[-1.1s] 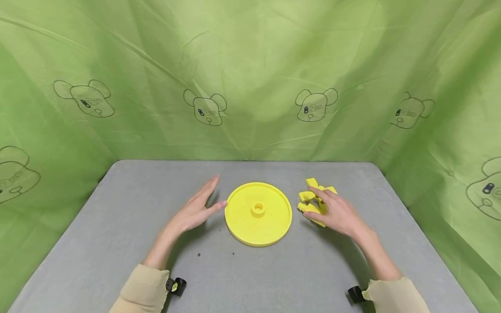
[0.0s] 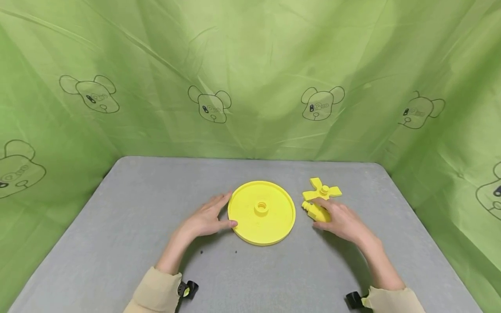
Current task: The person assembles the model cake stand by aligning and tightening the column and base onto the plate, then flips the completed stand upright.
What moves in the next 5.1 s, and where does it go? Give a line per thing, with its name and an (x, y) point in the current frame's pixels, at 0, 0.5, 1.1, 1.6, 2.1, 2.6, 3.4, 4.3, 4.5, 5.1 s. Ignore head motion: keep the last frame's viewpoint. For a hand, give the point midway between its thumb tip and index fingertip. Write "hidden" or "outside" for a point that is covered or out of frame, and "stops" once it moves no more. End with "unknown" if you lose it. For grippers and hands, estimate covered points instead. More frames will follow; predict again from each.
yellow threaded column: (317, 212) (318, 209) (315, 198) (305, 192) (291, 192) (281, 195) (275, 197) (267, 195) (265, 196) (263, 198)
right hand: (313, 214) (315, 210) (312, 197) (303, 192) (287, 193) (278, 195) (275, 196) (265, 191) (263, 191) (260, 192)

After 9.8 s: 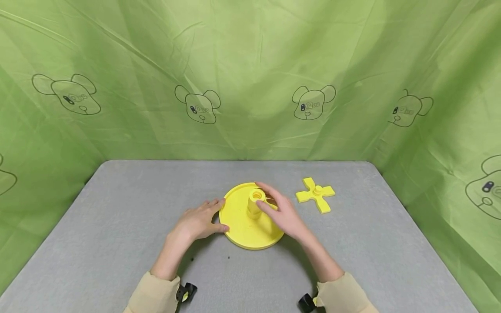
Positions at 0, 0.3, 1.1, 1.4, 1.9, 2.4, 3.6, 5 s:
right hand: (255, 193) (254, 196) (254, 196) (255, 194) (255, 193) (255, 196) (254, 196) (321, 198)

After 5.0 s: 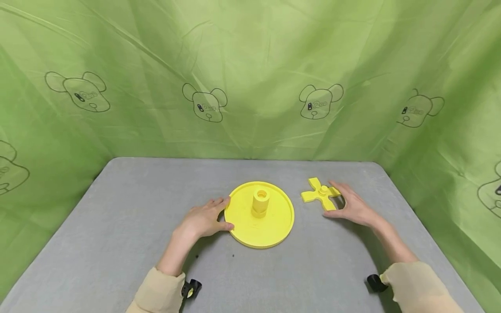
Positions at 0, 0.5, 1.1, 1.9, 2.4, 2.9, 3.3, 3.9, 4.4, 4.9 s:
yellow cross-shaped base: (322, 193) (321, 191) (321, 182) (294, 181) (278, 184) (269, 185) (264, 188) stops
right hand: (327, 199) (328, 195) (330, 175) (292, 169) (271, 176) (257, 183) (252, 188) (245, 195) (251, 186) (274, 183)

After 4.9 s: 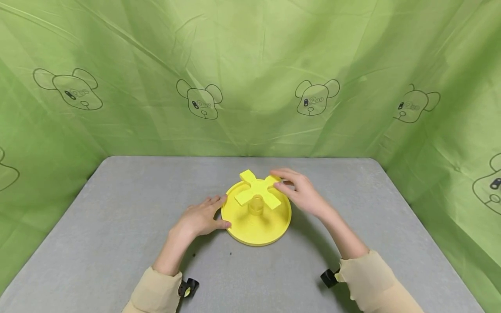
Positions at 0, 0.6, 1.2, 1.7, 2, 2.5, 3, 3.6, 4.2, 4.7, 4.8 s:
right hand: (271, 180) (278, 196) (271, 207) (279, 186) (275, 190) (277, 191) (271, 201) (268, 206) (278, 189) (277, 199) (276, 203)

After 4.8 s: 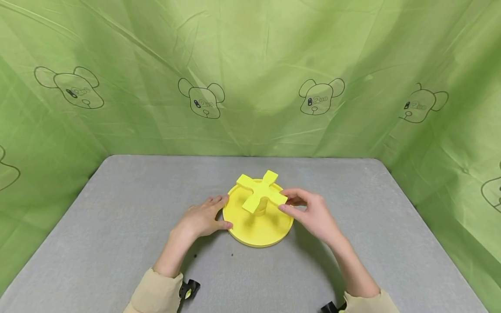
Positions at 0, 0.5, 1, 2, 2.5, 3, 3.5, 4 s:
right hand: (279, 204) (273, 208) (273, 204) (267, 196) (273, 195) (286, 197) (284, 211) (283, 209)

